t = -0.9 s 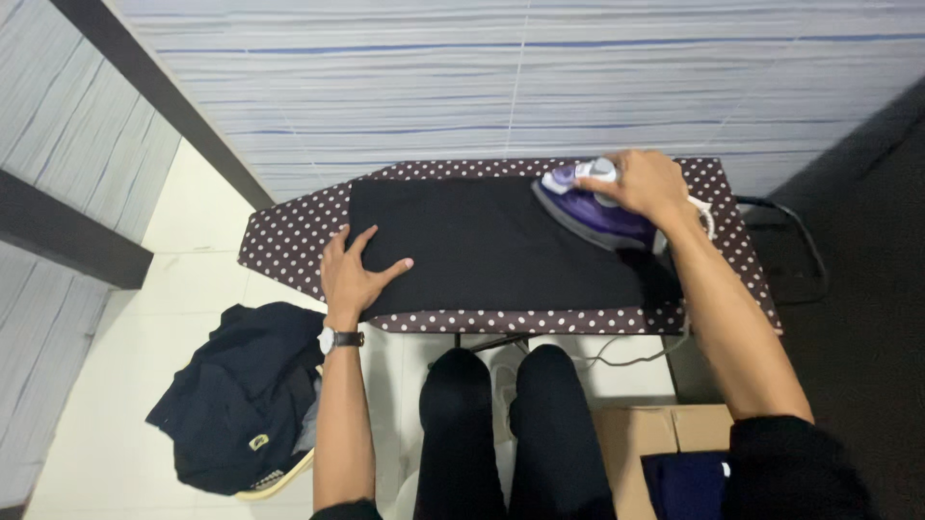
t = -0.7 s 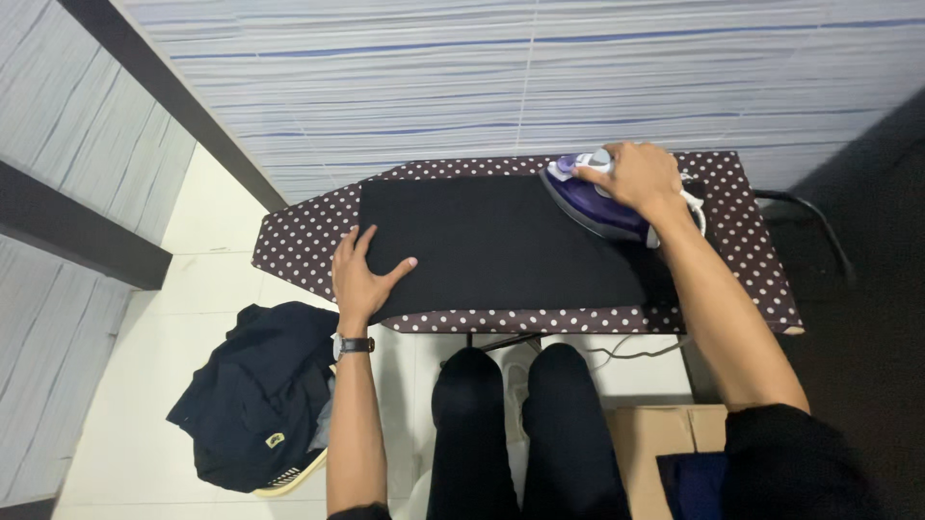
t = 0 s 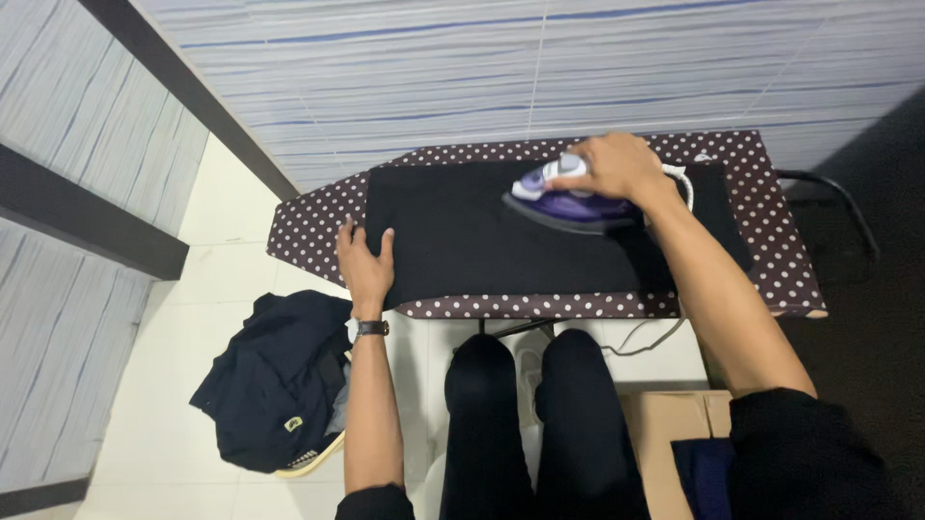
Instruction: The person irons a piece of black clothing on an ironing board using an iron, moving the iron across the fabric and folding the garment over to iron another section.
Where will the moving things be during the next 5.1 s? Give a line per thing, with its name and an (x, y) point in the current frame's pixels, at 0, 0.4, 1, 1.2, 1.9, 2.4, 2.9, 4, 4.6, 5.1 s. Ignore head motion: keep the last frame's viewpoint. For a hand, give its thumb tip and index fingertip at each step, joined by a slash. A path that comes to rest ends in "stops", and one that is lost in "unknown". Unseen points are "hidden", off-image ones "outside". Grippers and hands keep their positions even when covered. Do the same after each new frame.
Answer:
purple and white iron: (581, 201) (545, 214) (526, 246) (526, 212) (503, 221) (561, 270) (654, 276) (710, 227) (805, 239) (912, 251)
left hand: (391, 231)/(369, 232) (384, 234)/(383, 217) (384, 232)/(362, 227) (380, 231)/(365, 231) (377, 231)/(365, 231) (380, 232)/(368, 232) (379, 232)/(369, 232) (489, 239)/(466, 214) (490, 256)/(474, 232) (479, 252)/(469, 230)
right hand: (542, 192)/(563, 174) (509, 204)/(527, 179) (491, 248)/(504, 221) (484, 194)/(512, 176) (458, 205)/(483, 185) (522, 265)/(541, 244) (622, 263)/(644, 247) (686, 186)/(718, 182) (795, 191)/(825, 208) (917, 195)/outside

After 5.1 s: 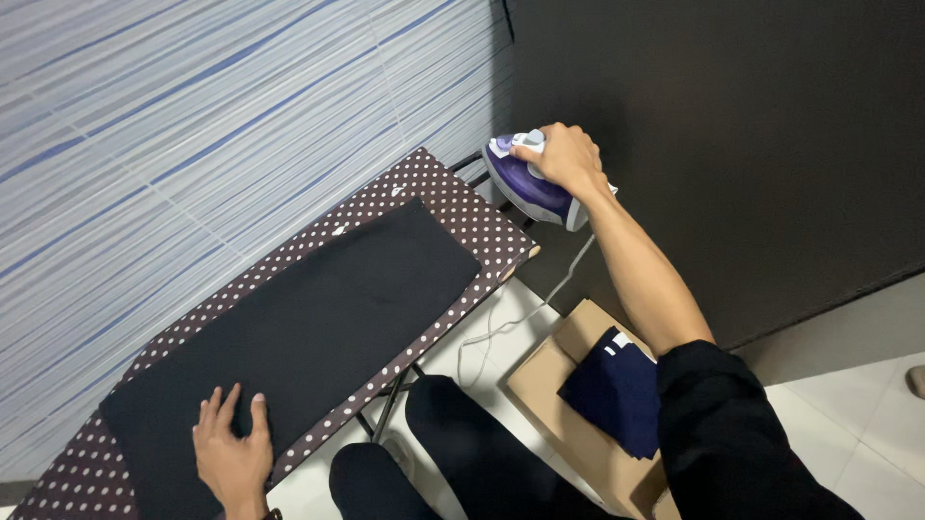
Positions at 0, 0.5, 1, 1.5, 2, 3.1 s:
purple and white iron: (539, 182) (514, 183) stops
left hand: (258, 400)/(238, 387) (253, 401)/(234, 387) (255, 400)/(236, 387) (256, 397)/(237, 386) (304, 367)/(280, 347) (416, 327)/(394, 298)
right hand: (511, 149)/(536, 156) (486, 153)/(514, 161) (482, 157)/(508, 162) (485, 157)/(511, 161) (515, 185)/(517, 141) (500, 190)/(503, 154)

